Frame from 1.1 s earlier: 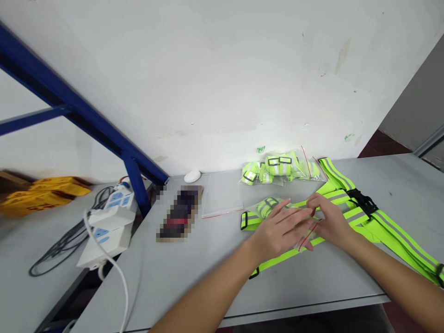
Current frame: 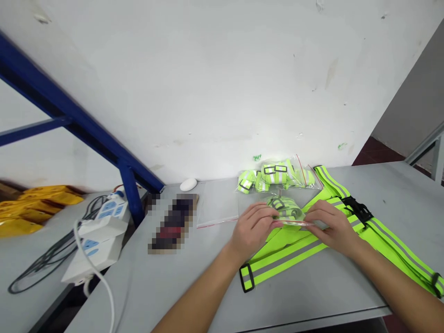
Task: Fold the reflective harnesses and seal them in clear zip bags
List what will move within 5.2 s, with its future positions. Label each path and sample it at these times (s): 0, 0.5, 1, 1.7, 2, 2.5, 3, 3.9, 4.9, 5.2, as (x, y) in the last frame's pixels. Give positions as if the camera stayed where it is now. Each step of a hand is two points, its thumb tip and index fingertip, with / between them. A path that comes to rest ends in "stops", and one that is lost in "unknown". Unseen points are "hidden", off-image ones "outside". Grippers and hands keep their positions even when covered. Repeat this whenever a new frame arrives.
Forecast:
clear zip bag with red seal: (284, 209) (281, 206) (281, 221) (283, 217) (285, 220) (285, 224) (286, 223) (289, 228) (291, 220) (289, 225)
rolled neon reflective harness: (284, 207) (281, 209) (283, 227) (285, 221) (287, 224) (288, 227) (288, 226) (291, 231) (293, 224) (290, 228)
left hand: (281, 223)/(278, 225) (269, 206)/(255, 198) (271, 202)/(259, 192) (270, 210)/(257, 202) (276, 216)/(263, 206) (270, 214)/(267, 214) (268, 215)/(271, 216) (286, 218)/(288, 219) (276, 214)/(277, 209) (277, 216)/(278, 219)
right hand: (306, 223)/(304, 224) (299, 201)/(301, 205) (291, 196)/(292, 199) (298, 201)/(300, 201) (297, 206)/(304, 211) (295, 212)/(300, 211) (293, 218)/(295, 211) (289, 219)/(290, 220) (296, 209)/(298, 210) (293, 217)/(294, 216)

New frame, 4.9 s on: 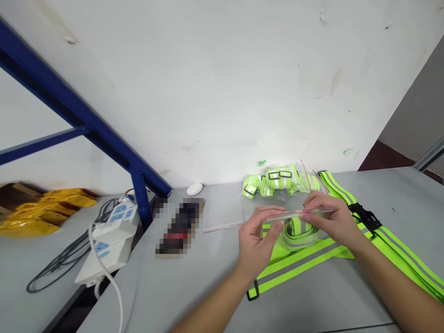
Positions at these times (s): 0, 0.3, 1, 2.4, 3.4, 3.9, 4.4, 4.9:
clear zip bag with red seal: (297, 228) (295, 234) (294, 235) (288, 235) (291, 226) (292, 227) (293, 223) (251, 178)
rolled neon reflective harness: (299, 232) (297, 236) (296, 239) (290, 237) (291, 229) (293, 231) (295, 227) (248, 180)
left hand: (282, 222)/(283, 216) (283, 224)/(284, 226) (293, 230)/(291, 226) (282, 221)/(296, 218) (262, 208)/(273, 193) (275, 213)/(286, 205) (287, 224)/(273, 197) (251, 195)/(240, 164)
right hand: (302, 216)/(304, 218) (299, 225)/(300, 224) (300, 224)/(304, 225) (299, 223)/(298, 225) (294, 231)/(283, 209) (297, 216)/(295, 217) (302, 205)/(299, 207) (266, 163)/(261, 169)

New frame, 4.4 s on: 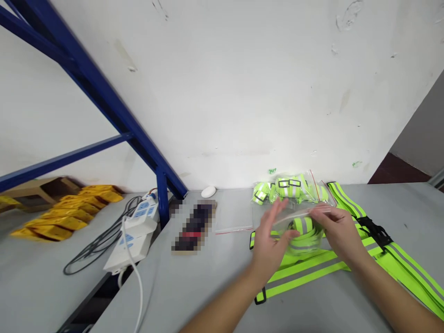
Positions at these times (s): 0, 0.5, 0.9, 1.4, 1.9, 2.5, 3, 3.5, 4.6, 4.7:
clear zip bag with red seal: (302, 228) (263, 184) (268, 186) (274, 187) (278, 185) stops
rolled neon reflective harness: (304, 232) (260, 186) (266, 186) (272, 187) stops
neon reflective harness with black buckle: (357, 245) (357, 245) (357, 245) (357, 245) (357, 245) (373, 241) (377, 240) (367, 237) (374, 240) (374, 241)
left hand: (296, 229)/(284, 203) (262, 200)/(253, 170) (254, 193)/(269, 173) (283, 201)/(285, 180) (288, 193)/(287, 178) (370, 225)/(374, 216) (360, 222)/(374, 216) (350, 216)/(369, 215) (355, 205)/(366, 206) (355, 206)/(367, 206)
right hand: (311, 211)/(308, 214) (278, 171)/(273, 176) (296, 195)/(291, 178) (306, 197)/(306, 174) (313, 204)/(313, 180) (399, 249)/(396, 237) (377, 236)/(385, 231) (390, 234)/(386, 232) (386, 236)/(387, 242) (384, 236)/(385, 243)

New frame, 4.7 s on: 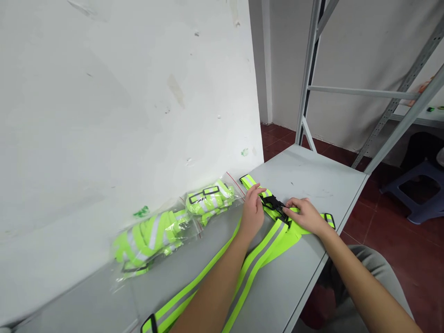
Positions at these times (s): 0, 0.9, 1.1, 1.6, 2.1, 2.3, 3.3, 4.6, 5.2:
neon reflective harness with black buckle: (269, 233) (271, 235) (271, 233) (275, 232) (275, 234) (275, 233) (274, 233) (274, 217) (272, 220)
left hand: (258, 196)/(266, 190) (268, 205)/(275, 193) (264, 207)/(277, 193) (268, 205)/(282, 193) (281, 211)/(294, 197) (275, 210)/(285, 190) (274, 210)/(270, 207) (281, 251)/(276, 219) (250, 286)/(243, 249)
right hand: (284, 208)/(287, 212) (289, 206)/(290, 207) (288, 206)/(288, 207) (292, 201)/(293, 205) (288, 203)/(291, 205) (287, 203)/(291, 205) (289, 202)/(292, 203) (310, 204)/(312, 195) (280, 187)/(290, 194)

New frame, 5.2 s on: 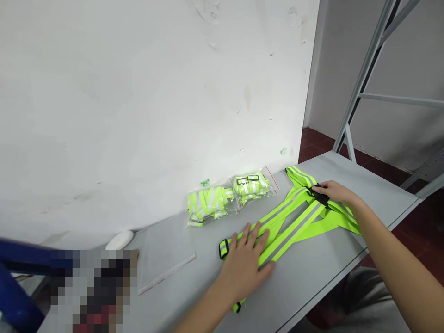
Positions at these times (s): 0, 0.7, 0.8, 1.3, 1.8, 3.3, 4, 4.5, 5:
neon reflective harness with black buckle: (297, 216) (297, 217) (295, 217) (295, 215) (289, 209) (305, 215) (306, 219) (306, 219) (305, 215)
left hand: (273, 262)/(270, 231) (257, 250)/(253, 228) (256, 251)/(249, 228) (324, 234)/(319, 210) (327, 214)/(326, 198) (314, 192)/(321, 185) (315, 194)/(318, 186) (314, 194)/(317, 184) (313, 190)/(321, 183)
right hand: (310, 188)/(319, 196) (308, 187)/(308, 182) (305, 189)/(304, 184) (324, 188)/(321, 180) (354, 226)/(353, 218) (350, 209)/(349, 201) (324, 212)/(331, 199) (330, 211)/(330, 199) (329, 208)/(334, 196)

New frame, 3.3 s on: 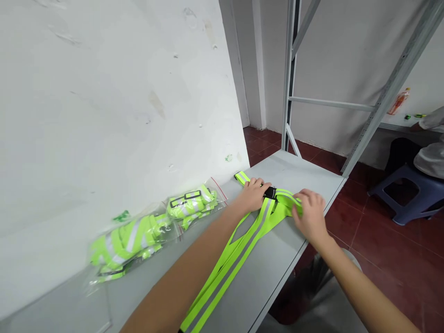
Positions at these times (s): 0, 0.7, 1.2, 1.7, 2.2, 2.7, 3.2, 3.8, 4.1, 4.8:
neon reflective harness with black buckle: (258, 222) (261, 225) (261, 225) (260, 221) (260, 221) (262, 219) (255, 237) (250, 246) (241, 242) (232, 246)
left hand: (265, 195)/(271, 186) (267, 197)/(269, 188) (267, 197)/(269, 187) (265, 194)/(272, 184) (267, 189)/(274, 188) (275, 187)/(274, 185) (281, 217)/(287, 203) (232, 288)/(235, 250) (194, 297)/(210, 284) (290, 249)/(285, 230)
right hand: (295, 205)/(293, 197) (276, 213)/(281, 198) (281, 211)/(281, 198) (280, 208)/(284, 194) (302, 199)/(305, 187) (305, 209)/(300, 198) (306, 215)/(320, 220) (263, 208)/(272, 208) (265, 194)/(274, 197) (254, 197)/(262, 187)

